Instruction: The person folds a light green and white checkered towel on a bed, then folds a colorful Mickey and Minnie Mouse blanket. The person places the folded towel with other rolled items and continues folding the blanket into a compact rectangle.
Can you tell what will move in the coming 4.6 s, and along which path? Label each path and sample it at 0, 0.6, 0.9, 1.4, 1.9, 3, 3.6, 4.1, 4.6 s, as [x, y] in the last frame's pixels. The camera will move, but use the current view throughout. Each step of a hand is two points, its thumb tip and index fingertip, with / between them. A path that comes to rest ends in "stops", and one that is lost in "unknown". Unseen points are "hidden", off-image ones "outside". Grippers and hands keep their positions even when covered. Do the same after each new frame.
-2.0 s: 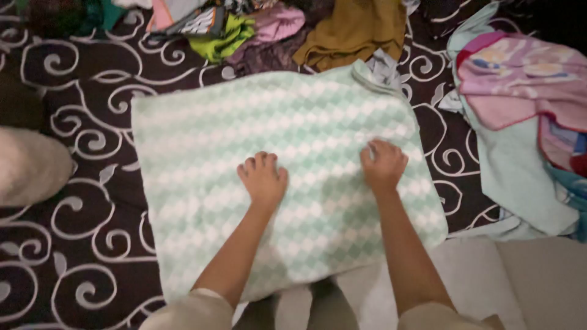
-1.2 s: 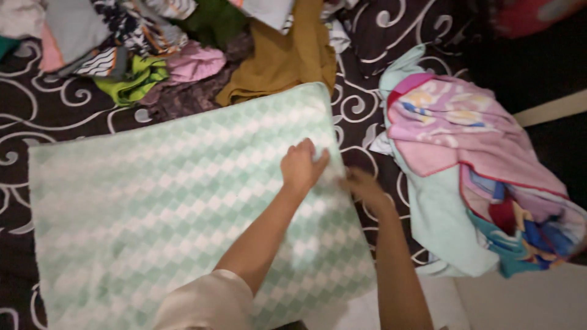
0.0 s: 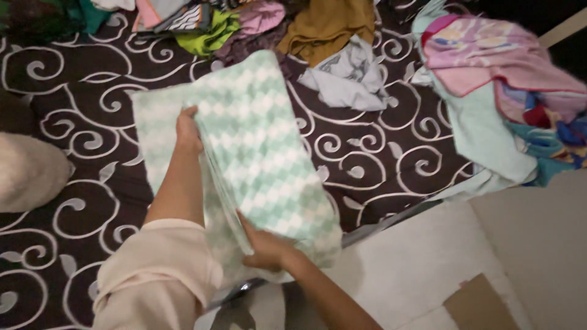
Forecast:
light green and white checkered towel: [248, 165] [245, 169] [241, 173] [247, 172] [245, 172] [240, 177] [238, 177] [240, 166] [253, 167]
left hand: [195, 107]/[202, 102] [190, 111]/[191, 104] [180, 101]/[183, 93] [190, 135]/[184, 135] [229, 230]/[230, 230] [186, 164]/[198, 168] [160, 114]/[171, 120] [161, 89]/[130, 81] [274, 82]/[270, 84]
right hand: [248, 264]/[243, 211] [201, 241]/[207, 206] [201, 222]/[205, 196] [201, 237]/[210, 215] [267, 285]/[265, 273] [306, 179]/[310, 179] [266, 93]/[271, 93] [289, 95]/[291, 102] [290, 149]/[303, 150]

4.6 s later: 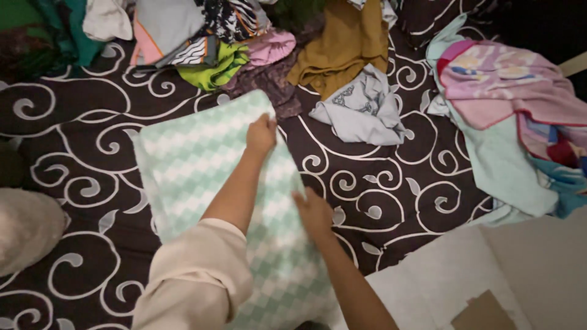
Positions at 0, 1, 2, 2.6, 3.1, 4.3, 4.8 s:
light green and white checkered towel: [252, 206] [246, 221] [247, 282] [248, 271] [239, 233] [264, 205] [254, 211]
left hand: [275, 117]/[270, 118] [229, 309]/[193, 309] outside outside/[225, 329] [185, 206]/[175, 192] [231, 183]/[224, 172] [219, 161]/[198, 151]
right hand: [292, 191]/[305, 189] [336, 309]/[334, 295] outside/[285, 316] outside outside [278, 277]/[291, 262] [257, 303]/[264, 276]

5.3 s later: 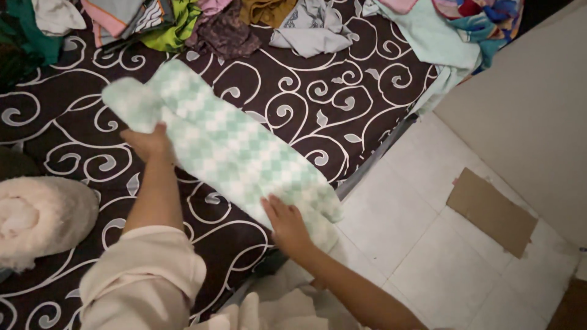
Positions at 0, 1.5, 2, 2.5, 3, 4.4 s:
light green and white checkered towel: [234, 156] [231, 186] [223, 185] [216, 169] [205, 172] [217, 178]
left hand: [162, 127]/[134, 128] [266, 205]/[252, 200] [246, 158]/[205, 130] [166, 128]/[163, 128] [138, 87]/[113, 87] [215, 141]/[199, 124]
right hand: [277, 228]/[265, 200] [302, 246]/[272, 213] [301, 251]/[274, 215] [257, 223]/[253, 210] [240, 239]/[222, 212] [251, 232]/[234, 208]

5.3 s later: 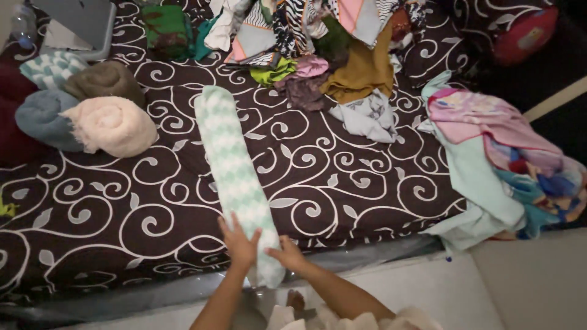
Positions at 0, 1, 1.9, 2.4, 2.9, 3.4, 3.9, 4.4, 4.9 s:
light green and white checkered towel: [238, 183] [239, 190] [238, 196] [237, 188] [241, 180] [240, 165] [230, 173] [238, 197] [225, 193]
left hand: [260, 229]/[230, 211] [250, 254]/[233, 250] [262, 268]/[261, 276] [255, 268]/[242, 265] [226, 139]/[203, 135] [211, 96]/[206, 99] [220, 156]/[200, 152] [247, 265]/[233, 258] [247, 269]/[218, 251]
right hand: [267, 250]/[275, 243] [264, 272]/[269, 247] [271, 312]/[264, 280] [262, 214]/[257, 207] [236, 119]/[234, 109] [222, 146]/[218, 123] [223, 182]/[217, 163] [245, 271]/[245, 241] [267, 285]/[260, 255]

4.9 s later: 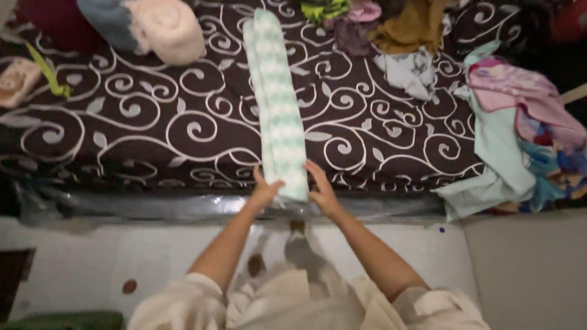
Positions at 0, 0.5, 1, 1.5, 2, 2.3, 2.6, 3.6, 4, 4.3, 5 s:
light green and white checkered towel: [278, 110] [281, 102] [282, 98] [281, 100] [283, 90] [276, 82] [277, 85] [275, 111] [271, 103] [273, 102] [274, 98]
left hand: [283, 183]/[256, 167] [285, 144]/[277, 134] [283, 138]/[278, 141] [283, 144]/[275, 148] [282, 123]/[283, 132] [279, 123]/[266, 120] [281, 115]/[272, 117] [275, 134]/[253, 129] [268, 130]/[259, 132] [268, 130]/[258, 125] [275, 96]/[266, 97]
right hand: [305, 194]/[304, 167] [302, 173]/[297, 164] [297, 132]/[292, 138] [304, 167]/[294, 134] [303, 145]/[289, 127] [292, 128]/[286, 124] [292, 124]/[289, 119] [286, 168]/[279, 129] [285, 156]/[273, 120] [286, 134]/[271, 117] [283, 128]/[271, 110]

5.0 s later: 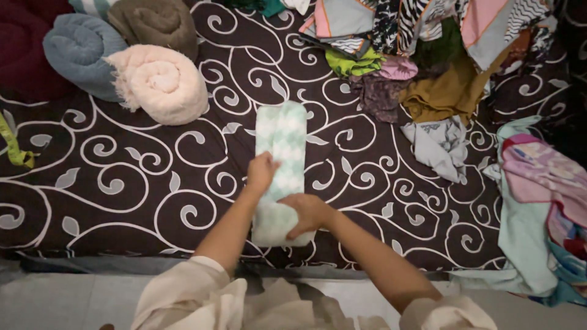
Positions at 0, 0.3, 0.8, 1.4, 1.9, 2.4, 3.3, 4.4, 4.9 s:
light green and white checkered towel: [280, 179] [278, 176] [283, 171] [275, 161] [279, 162] [277, 190] [278, 175] [278, 163] [73, 148]
left hand: [280, 163]/[270, 163] [269, 170]/[271, 163] [265, 190]/[262, 178] [259, 171]/[260, 165] [271, 146]/[265, 147] [259, 181]/[251, 168] [257, 175]/[256, 170] [273, 144]/[264, 142] [105, 132]/[84, 108]
right hand: [289, 240]/[275, 208] [287, 219]/[278, 203] [287, 184]/[284, 187] [283, 212]/[269, 165] [286, 202]/[273, 152] [289, 221]/[266, 185] [285, 216]/[275, 172] [284, 158]/[282, 137] [90, 173]/[106, 121]

